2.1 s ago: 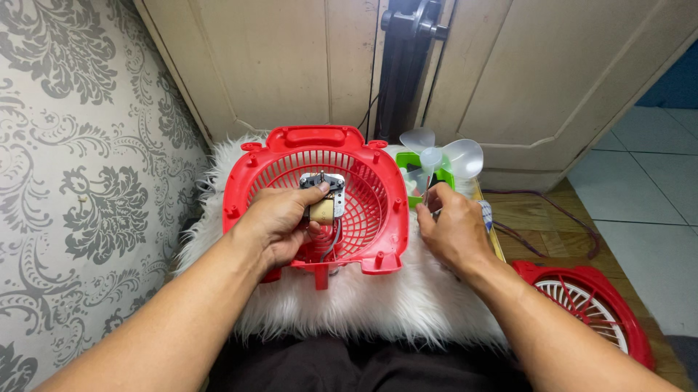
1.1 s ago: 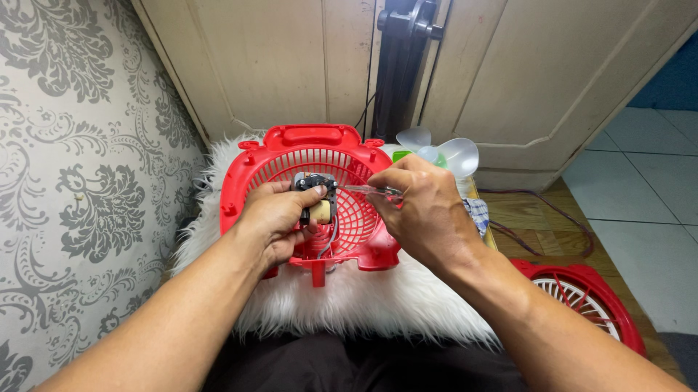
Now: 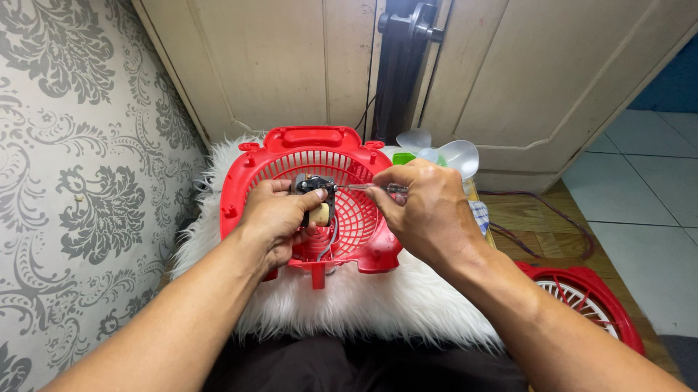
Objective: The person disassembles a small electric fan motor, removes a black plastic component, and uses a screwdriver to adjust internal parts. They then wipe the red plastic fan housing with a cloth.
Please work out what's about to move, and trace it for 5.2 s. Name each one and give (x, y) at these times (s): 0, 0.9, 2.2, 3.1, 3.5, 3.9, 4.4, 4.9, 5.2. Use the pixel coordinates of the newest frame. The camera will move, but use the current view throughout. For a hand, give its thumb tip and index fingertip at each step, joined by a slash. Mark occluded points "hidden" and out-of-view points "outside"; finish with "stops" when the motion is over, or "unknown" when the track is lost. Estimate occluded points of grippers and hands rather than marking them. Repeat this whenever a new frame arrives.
clear-handled screwdriver: (376, 187) (374, 192) (373, 201) (375, 201) (366, 200) (369, 195) (377, 194) (377, 202) (372, 202)
right hand: (370, 191)/(377, 182) (370, 196)/(379, 190) (360, 211)/(378, 195) (374, 207)/(385, 194) (366, 196)/(385, 204) (365, 196)/(382, 193) (375, 201)/(392, 194) (372, 210)/(384, 201) (374, 191)/(380, 214)

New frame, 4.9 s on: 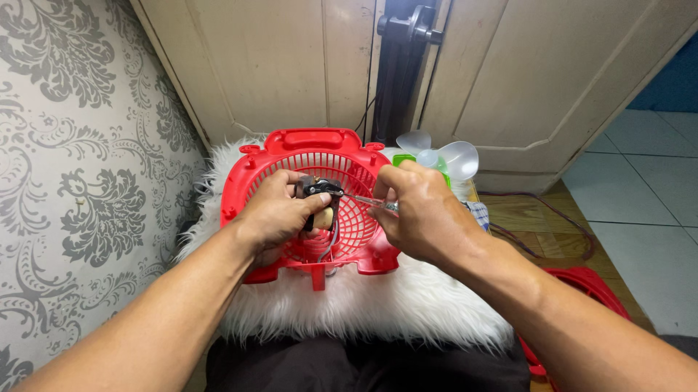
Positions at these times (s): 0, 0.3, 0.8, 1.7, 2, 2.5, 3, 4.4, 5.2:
clear-handled screwdriver: (376, 203) (372, 203) (367, 201) (373, 209) (368, 175) (348, 173) (350, 177) (377, 191) (375, 195)
left hand: (324, 196)/(312, 184) (326, 195)/(314, 178) (329, 192)/(314, 176) (327, 198)/(312, 180) (329, 191)/(312, 179) (335, 194)/(324, 186) (336, 193)/(326, 187) (329, 192)/(326, 203) (326, 191)/(325, 192)
right hand: (371, 211)/(383, 202) (373, 192)/(380, 215) (374, 200)/(381, 222) (382, 201)/(377, 206) (374, 181)/(385, 192) (348, 190)/(360, 186) (348, 189)/(354, 180) (366, 195)/(368, 185) (374, 194)/(379, 191)

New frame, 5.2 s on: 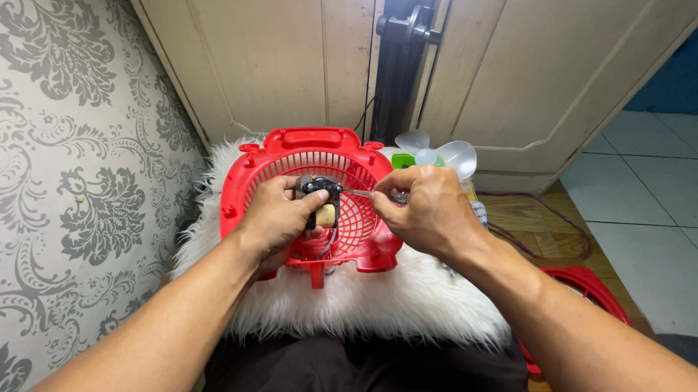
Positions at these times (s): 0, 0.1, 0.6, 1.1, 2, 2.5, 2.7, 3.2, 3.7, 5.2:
clear-handled screwdriver: (374, 195) (371, 193) (365, 199) (359, 201) (355, 201) (352, 198) (355, 203) (351, 199) (351, 199) (358, 199)
left hand: (325, 191)/(325, 192) (323, 193)/(314, 183) (324, 191)/(310, 176) (330, 197)/(310, 179) (326, 193)/(307, 170) (328, 199)/(311, 175) (327, 199)/(311, 175) (330, 198)/(324, 175) (326, 195)/(319, 175) (330, 201)/(325, 201)
right hand: (373, 194)/(379, 192) (372, 193)/(378, 188) (364, 189)/(368, 204) (362, 213)/(378, 216) (363, 201)/(365, 216) (369, 216)/(367, 214) (366, 206)/(361, 208) (358, 211)/(363, 211) (356, 204)/(361, 206) (345, 204)/(358, 182)

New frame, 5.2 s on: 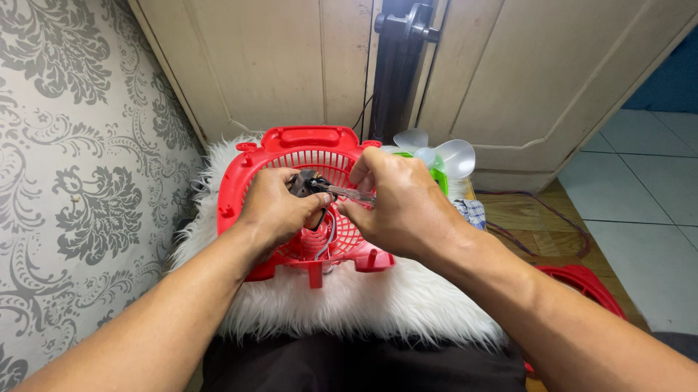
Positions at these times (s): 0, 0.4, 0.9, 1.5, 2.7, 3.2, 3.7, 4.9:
clear-handled screwdriver: (356, 195) (362, 190) (360, 194) (366, 194) (350, 196) (348, 200) (343, 201) (350, 211)
left hand: (328, 198)/(323, 199) (329, 202)/(320, 203) (327, 205)/(309, 207) (327, 204)/(302, 198) (327, 197)/(293, 177) (331, 201)/(296, 178) (331, 204)/(296, 179) (338, 210)/(307, 184)
right hand: (342, 200)/(356, 179) (353, 186)/(372, 191) (365, 195)/(383, 206) (348, 199)/(372, 187) (356, 191)/(363, 225) (355, 195)/(362, 214) (350, 200)/(356, 202) (359, 202)/(352, 208)

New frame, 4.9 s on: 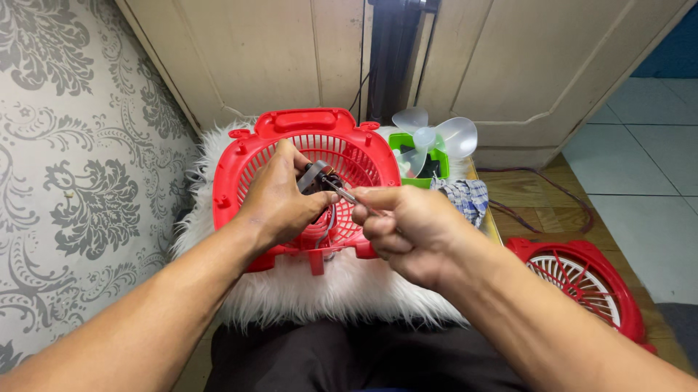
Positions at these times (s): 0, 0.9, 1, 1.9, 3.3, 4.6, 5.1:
small electric fan motor: (315, 183) (316, 178) (315, 177) (314, 177) (315, 175) (302, 173) (303, 173)
clear-handled screwdriver: (348, 196) (354, 198) (343, 186) (341, 189) (338, 187) (347, 174) (347, 181)
left hand: (335, 195)/(302, 169) (331, 192)/(300, 166) (334, 191)/(299, 164) (332, 191)/(297, 164) (332, 186)/(304, 161) (318, 163)/(286, 153) (322, 175)/(317, 156)
right hand: (357, 186)/(349, 193) (355, 197)/(357, 194) (355, 201)/(360, 191) (349, 188)/(345, 180) (342, 188)/(331, 186) (353, 177)/(356, 174) (351, 179)/(355, 182)

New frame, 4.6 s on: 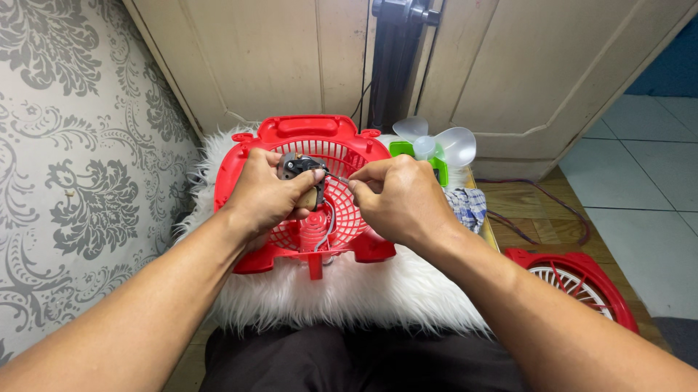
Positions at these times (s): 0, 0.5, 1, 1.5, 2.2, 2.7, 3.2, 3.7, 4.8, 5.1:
small electric fan motor: (303, 180) (304, 180) (304, 178) (291, 181) (304, 182) (307, 176) (307, 178) (310, 178) (314, 186) (317, 188)
clear-handled screwdriver: (348, 182) (347, 189) (355, 198) (419, 190) (421, 247) hidden hidden hidden hidden hidden
left hand: (320, 171)/(288, 161) (323, 183)/(318, 164) (322, 184)/(317, 165) (301, 174)/(291, 155) (313, 189)/(300, 157) (315, 190)/(299, 148) (320, 198)/(298, 148) (320, 189)/(318, 176) (322, 176)/(325, 164) (312, 160)/(332, 168)
right hand: (353, 185)/(356, 182) (351, 187)/(355, 189) (363, 191)/(364, 191) (423, 190)/(424, 192) (381, 171)/(385, 163) (334, 174)/(336, 163) (328, 180)/(348, 176) (331, 161)/(341, 166) (340, 182)/(347, 191) (322, 187)/(347, 182)

